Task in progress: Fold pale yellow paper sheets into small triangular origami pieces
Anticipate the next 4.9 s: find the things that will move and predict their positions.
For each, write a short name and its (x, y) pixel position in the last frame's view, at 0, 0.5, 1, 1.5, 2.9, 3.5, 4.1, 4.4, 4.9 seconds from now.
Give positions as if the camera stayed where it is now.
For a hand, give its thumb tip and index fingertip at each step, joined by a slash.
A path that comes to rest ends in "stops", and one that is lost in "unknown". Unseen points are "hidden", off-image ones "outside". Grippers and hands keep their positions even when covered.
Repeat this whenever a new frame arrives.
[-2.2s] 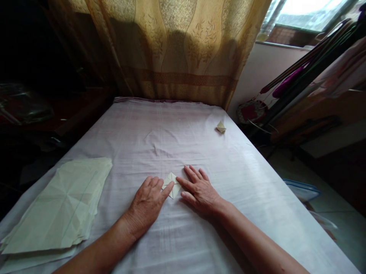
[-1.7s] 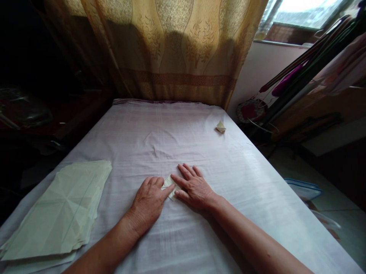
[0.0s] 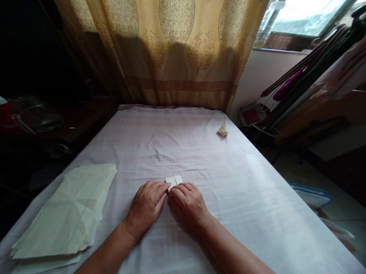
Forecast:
folded pale yellow paper: (174, 182) (176, 185) (173, 185) (168, 189) (169, 187) stops
left hand: (164, 194)/(172, 185) (175, 197)/(175, 190) (167, 194)/(168, 193) (160, 195)/(160, 198) (163, 192)/(166, 188) (162, 193)/(168, 191) (162, 197)/(169, 192) stops
right hand: (170, 197)/(168, 197) (189, 191)/(180, 183) (181, 191)/(174, 187) (175, 191)/(176, 194) (176, 186)/(179, 192) (176, 186)/(179, 192) (178, 186)/(178, 190) (183, 188)/(179, 189) (179, 195)/(172, 188)

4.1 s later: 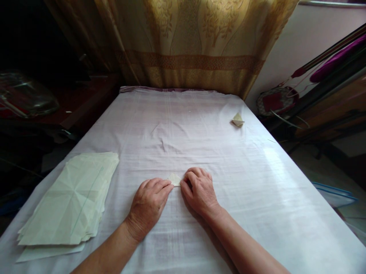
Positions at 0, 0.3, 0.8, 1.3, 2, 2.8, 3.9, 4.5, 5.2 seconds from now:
left hand: (167, 191)/(174, 186) (167, 191)/(175, 187) (166, 191)/(175, 186) (167, 191)/(175, 186) (167, 191)/(175, 186) (159, 192)/(164, 181) (168, 190)/(168, 191) (168, 192)/(171, 186) (177, 208)/(177, 189)
right hand: (184, 180)/(184, 184) (190, 182)/(185, 183) (185, 190)/(177, 182) (185, 184)/(185, 187) (192, 191)/(183, 179) (178, 201)/(173, 186) (181, 203)/(174, 188) (179, 203)/(173, 189) (188, 203)/(183, 185)

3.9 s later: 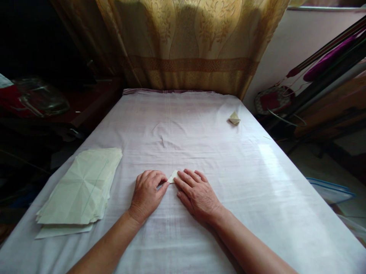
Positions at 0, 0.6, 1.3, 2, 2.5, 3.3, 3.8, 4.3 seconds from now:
folded pale yellow paper: (173, 177) (174, 176) (177, 176) (174, 177) (178, 176) (178, 173) (183, 168) (183, 167)
left hand: (167, 181)/(167, 182) (166, 182)/(169, 178) (174, 197)/(175, 180) (176, 197)/(175, 181) (171, 183)/(171, 181) (170, 176)/(171, 176) (174, 172)/(177, 163) (175, 171)/(177, 167)
right hand: (179, 193)/(172, 180) (177, 193)/(171, 181) (185, 193)/(181, 177) (175, 188)/(174, 172) (190, 184)/(186, 175) (186, 177)/(184, 175) (191, 170)/(190, 172) (191, 172)/(187, 167)

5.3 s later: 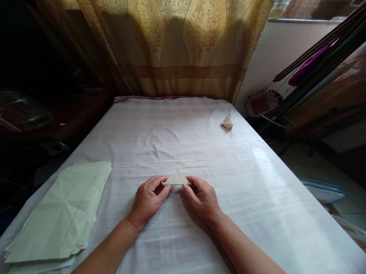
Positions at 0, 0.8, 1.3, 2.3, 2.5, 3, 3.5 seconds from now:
right hand: (186, 185)/(182, 181) (184, 184)/(182, 184) (183, 185)/(181, 185) (181, 185)/(180, 184) (182, 182)/(180, 184) (181, 186)/(185, 194) (179, 188)/(182, 193)

